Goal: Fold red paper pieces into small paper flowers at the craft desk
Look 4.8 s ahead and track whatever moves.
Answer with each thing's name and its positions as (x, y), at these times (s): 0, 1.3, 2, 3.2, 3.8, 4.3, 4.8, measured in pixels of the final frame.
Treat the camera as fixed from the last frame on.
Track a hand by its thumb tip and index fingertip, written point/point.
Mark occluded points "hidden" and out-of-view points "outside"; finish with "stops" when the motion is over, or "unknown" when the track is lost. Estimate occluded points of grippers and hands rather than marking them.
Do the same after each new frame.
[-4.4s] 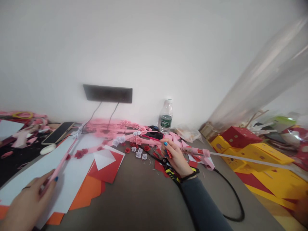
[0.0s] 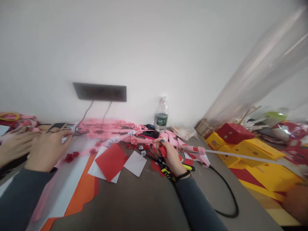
small folded red paper: (163, 151) (147, 151) (148, 152) (149, 152) (150, 151) stops
left hand: (77, 135)/(76, 136) (146, 148)/(144, 147) (147, 149)/(146, 149) (147, 148)/(148, 149) (151, 151)/(148, 152) (150, 152)/(149, 146) (150, 155)/(151, 145)
right hand: (161, 139)/(154, 143) (148, 146)/(149, 149) (148, 147)/(150, 149) (150, 144)/(151, 148) (151, 144)/(153, 149) (153, 143)/(155, 149) (154, 143)/(156, 148)

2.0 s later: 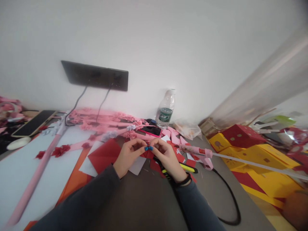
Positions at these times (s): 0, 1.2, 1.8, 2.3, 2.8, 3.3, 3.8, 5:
left hand: (148, 147)/(146, 147) (149, 147)/(149, 147) (153, 151)/(148, 151) (152, 152)/(150, 144) (152, 155)/(152, 144) (151, 150)/(150, 146) (145, 145)/(146, 145) (145, 145)/(145, 147)
right hand: (150, 146)/(151, 148) (152, 143)/(152, 147) (154, 142)/(154, 148) (155, 142)/(158, 148) (156, 142)/(158, 147) (151, 145)/(153, 151) (150, 147)/(150, 151) (151, 145)/(151, 150)

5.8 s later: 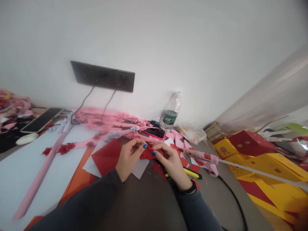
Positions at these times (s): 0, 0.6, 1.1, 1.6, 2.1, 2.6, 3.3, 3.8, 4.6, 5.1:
small folded red paper: (149, 153) (149, 151) (149, 152) (152, 148) (150, 148) (151, 149) (150, 148) (167, 138) (166, 139) (161, 141)
small white paper square: (140, 168) (140, 168) (140, 168) (140, 168) (140, 168) (140, 168) (140, 168) (140, 168) (141, 154) (143, 161)
left hand: (146, 144)/(146, 146) (146, 145)/(147, 147) (147, 144)/(146, 147) (151, 150)/(149, 142) (148, 153)/(150, 149) (149, 155)/(152, 148) (150, 153)/(153, 146) (146, 155)/(148, 147) (144, 147)/(135, 153) (133, 134)/(136, 134)
right hand: (153, 150)/(152, 152) (153, 149)/(154, 151) (153, 149)/(154, 153) (158, 146)/(157, 150) (157, 146)/(157, 145) (155, 148)/(155, 146) (158, 147)/(156, 145) (172, 139)/(170, 141) (171, 138)/(169, 139) (166, 141)/(165, 142)

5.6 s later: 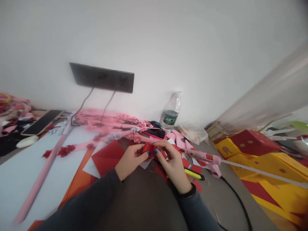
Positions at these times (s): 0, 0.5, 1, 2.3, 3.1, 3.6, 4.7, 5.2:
left hand: (154, 153)/(155, 150) (152, 148)/(155, 149) (154, 154)/(156, 151) (150, 152)/(153, 152) (154, 152)/(151, 151) (154, 153)/(150, 153) (148, 149)/(151, 144) (147, 152)/(152, 145)
right hand: (156, 150)/(153, 147) (156, 150)/(153, 147) (159, 150)/(155, 150) (153, 150)/(155, 153) (154, 150)/(155, 155) (155, 150)/(155, 154) (153, 151)/(157, 158) (151, 154)/(157, 160)

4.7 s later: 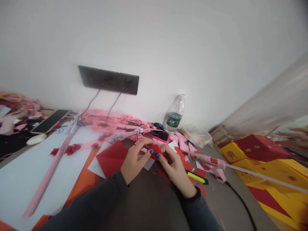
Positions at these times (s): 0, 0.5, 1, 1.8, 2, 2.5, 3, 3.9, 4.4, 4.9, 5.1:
small folded red paper: (155, 152) (152, 153) (156, 152) (152, 151) (158, 146) (156, 150) (156, 151) (159, 153) stops
left hand: (152, 150)/(155, 145) (151, 153)/(156, 147) (149, 154)/(158, 142) (145, 150)/(154, 143) (150, 152)/(156, 140) (155, 149)/(154, 150) (154, 148)/(153, 150) (157, 152)/(158, 153) (159, 155)/(154, 157) (159, 155)/(152, 157) (159, 156)/(151, 159)
right hand: (157, 153)/(161, 159) (155, 155)/(161, 162) (158, 154)/(162, 160) (156, 155)/(160, 161) (162, 149)/(163, 153) (161, 150)/(162, 154) (160, 150)/(163, 156) (160, 151)/(161, 158) (159, 152)/(161, 159) (160, 151)/(161, 158) (158, 151)/(158, 157)

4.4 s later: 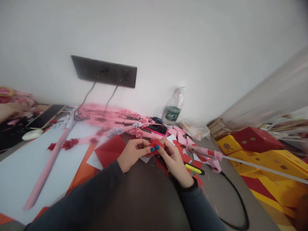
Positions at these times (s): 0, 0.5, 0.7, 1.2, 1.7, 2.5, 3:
small folded red paper: (155, 147) (157, 145) (157, 145) (156, 147) (153, 146) (150, 145) (149, 146)
left hand: (157, 147)/(152, 150) (157, 148)/(150, 150) (157, 148)/(149, 152) (157, 147)/(153, 148) (156, 147)/(154, 143) (152, 141)/(150, 141) (152, 140)/(153, 140)
right hand: (157, 144)/(159, 152) (158, 143)/(159, 150) (156, 144)/(156, 150) (156, 145)/(157, 151) (158, 143)/(160, 151) (153, 147)/(152, 143) (154, 148)/(152, 146)

